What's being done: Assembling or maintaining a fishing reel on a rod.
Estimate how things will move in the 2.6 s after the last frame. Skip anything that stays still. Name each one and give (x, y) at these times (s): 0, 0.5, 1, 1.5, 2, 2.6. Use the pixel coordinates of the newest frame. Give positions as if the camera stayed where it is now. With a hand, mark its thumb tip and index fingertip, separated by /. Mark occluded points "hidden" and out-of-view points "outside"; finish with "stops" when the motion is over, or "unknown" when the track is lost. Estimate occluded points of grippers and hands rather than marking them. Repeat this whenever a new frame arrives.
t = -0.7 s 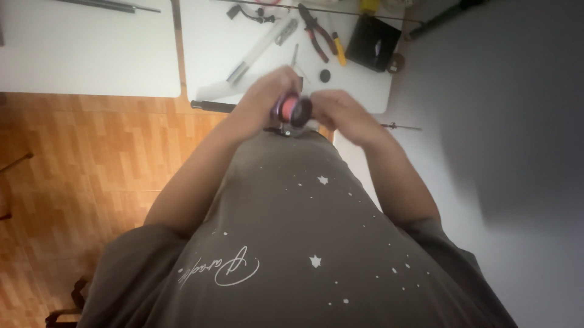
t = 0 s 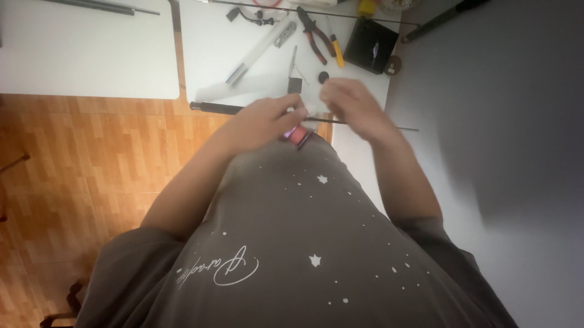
purple and black reel spool with pink line: (297, 136) (264, 60) (235, 82) (233, 80) (289, 92) (313, 110)
white cotton swab: (302, 76) (302, 76) (314, 53) (322, 39) (335, 82) (325, 110)
left hand: (304, 108)/(299, 116) (263, 62)/(263, 54) (248, 95)/(222, 59) (248, 97)/(225, 60) (300, 113)/(297, 72) (323, 126)/(323, 90)
right hand: (323, 93)/(328, 108) (317, 97)/(318, 107) (315, 73)/(317, 71) (318, 61)/(321, 59) (347, 81)/(361, 70) (329, 111)/(335, 114)

